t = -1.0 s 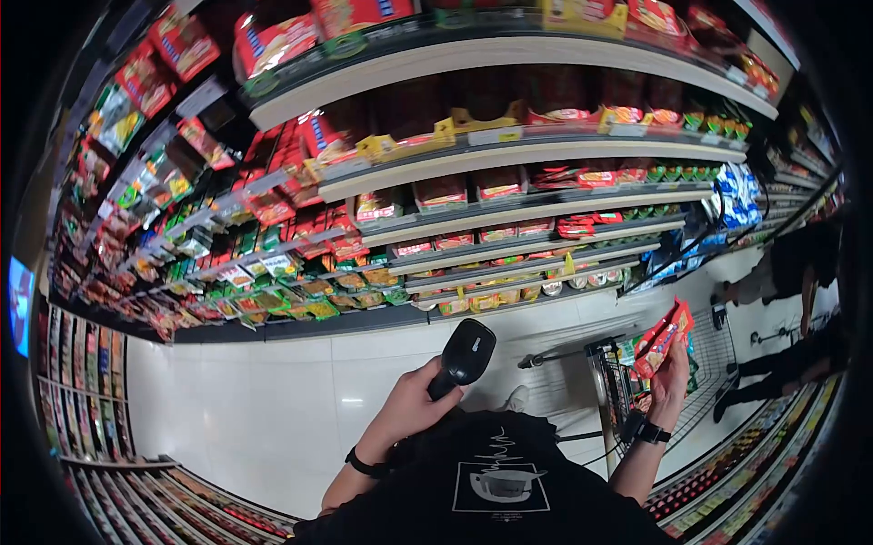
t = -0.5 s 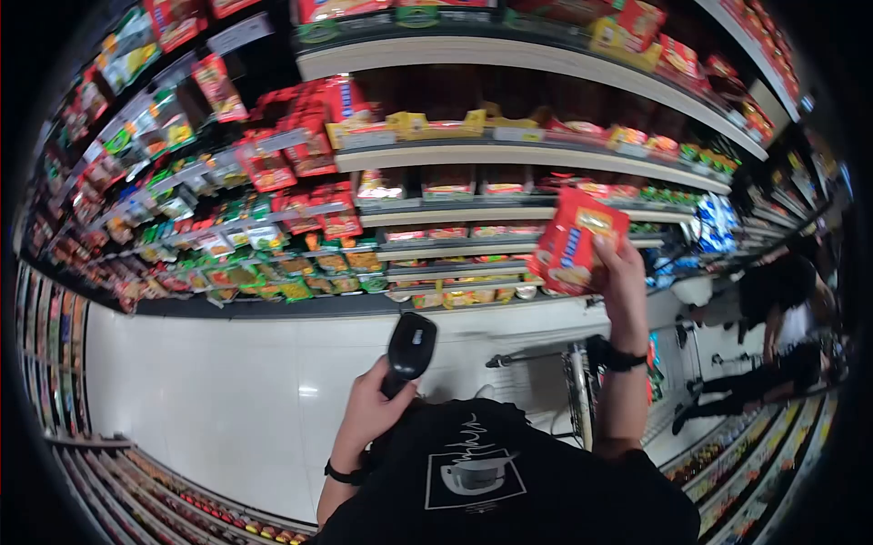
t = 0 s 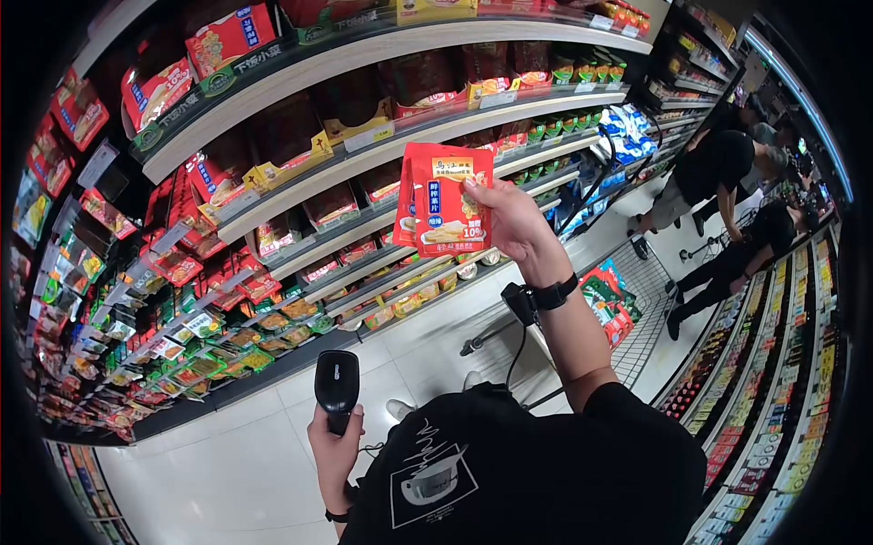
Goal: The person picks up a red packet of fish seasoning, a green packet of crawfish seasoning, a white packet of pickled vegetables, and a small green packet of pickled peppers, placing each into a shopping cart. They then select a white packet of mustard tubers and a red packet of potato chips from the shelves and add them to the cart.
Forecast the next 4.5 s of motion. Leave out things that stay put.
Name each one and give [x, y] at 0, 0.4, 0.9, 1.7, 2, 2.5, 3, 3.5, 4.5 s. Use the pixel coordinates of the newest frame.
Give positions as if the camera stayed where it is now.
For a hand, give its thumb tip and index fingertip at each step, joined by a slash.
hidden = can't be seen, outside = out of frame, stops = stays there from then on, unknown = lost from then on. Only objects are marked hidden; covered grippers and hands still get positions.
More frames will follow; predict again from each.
bunch of red pickled vegetable packets: [445, 199] [449, 200] [464, 209] [446, 216] [449, 209] [454, 210] [437, 223] [427, 231] [445, 237]
right hand: [469, 179]/[454, 180] [473, 179]/[457, 181] [479, 185]/[464, 181] [464, 195]/[454, 194] [471, 189]/[460, 187] [477, 189]/[464, 187] [446, 194]/[435, 194] [435, 202]/[426, 204] [455, 210]/[447, 213]

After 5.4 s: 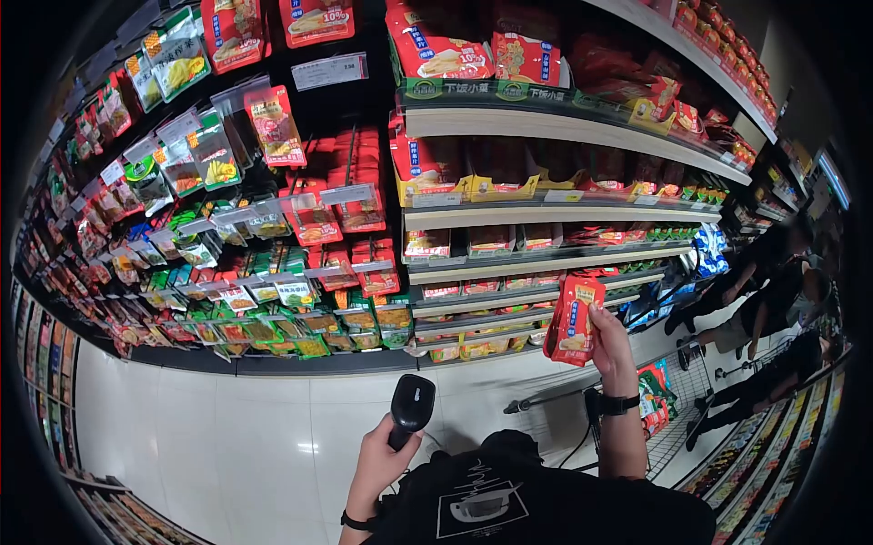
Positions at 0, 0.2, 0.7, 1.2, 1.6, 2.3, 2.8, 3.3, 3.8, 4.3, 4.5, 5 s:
bunch of red pickled vegetable packets: [576, 320] [577, 332] [576, 330] [562, 305] [567, 304] [580, 308] [585, 315] [578, 306] [537, 243] [466, 178] [447, 170] [439, 204]
black handheld barcode scanner: [411, 409] [403, 405] [398, 396] [402, 388] [424, 377] [446, 363] [453, 363] [448, 362] [438, 362] [399, 382] [390, 389] [385, 395]
left hand: [421, 432]/[412, 423] [414, 428]/[406, 417] [407, 423]/[399, 410] [416, 413]/[407, 403] [438, 401]/[429, 389] [460, 386]/[449, 378] [465, 387]/[455, 377] [458, 389]/[447, 380] [450, 387]/[438, 377] [417, 404]/[405, 398] [409, 410]/[398, 406] unknown
right hand: [594, 304]/[583, 303] [594, 314]/[584, 314] [595, 313]/[584, 310] [582, 289]/[572, 287] [578, 284]/[567, 282] [591, 289]/[584, 282] [595, 293]/[589, 288] [583, 286]/[578, 281] [549, 214]/[535, 218] [483, 146]/[474, 150] [467, 130]/[460, 120] [451, 166]/[439, 170]

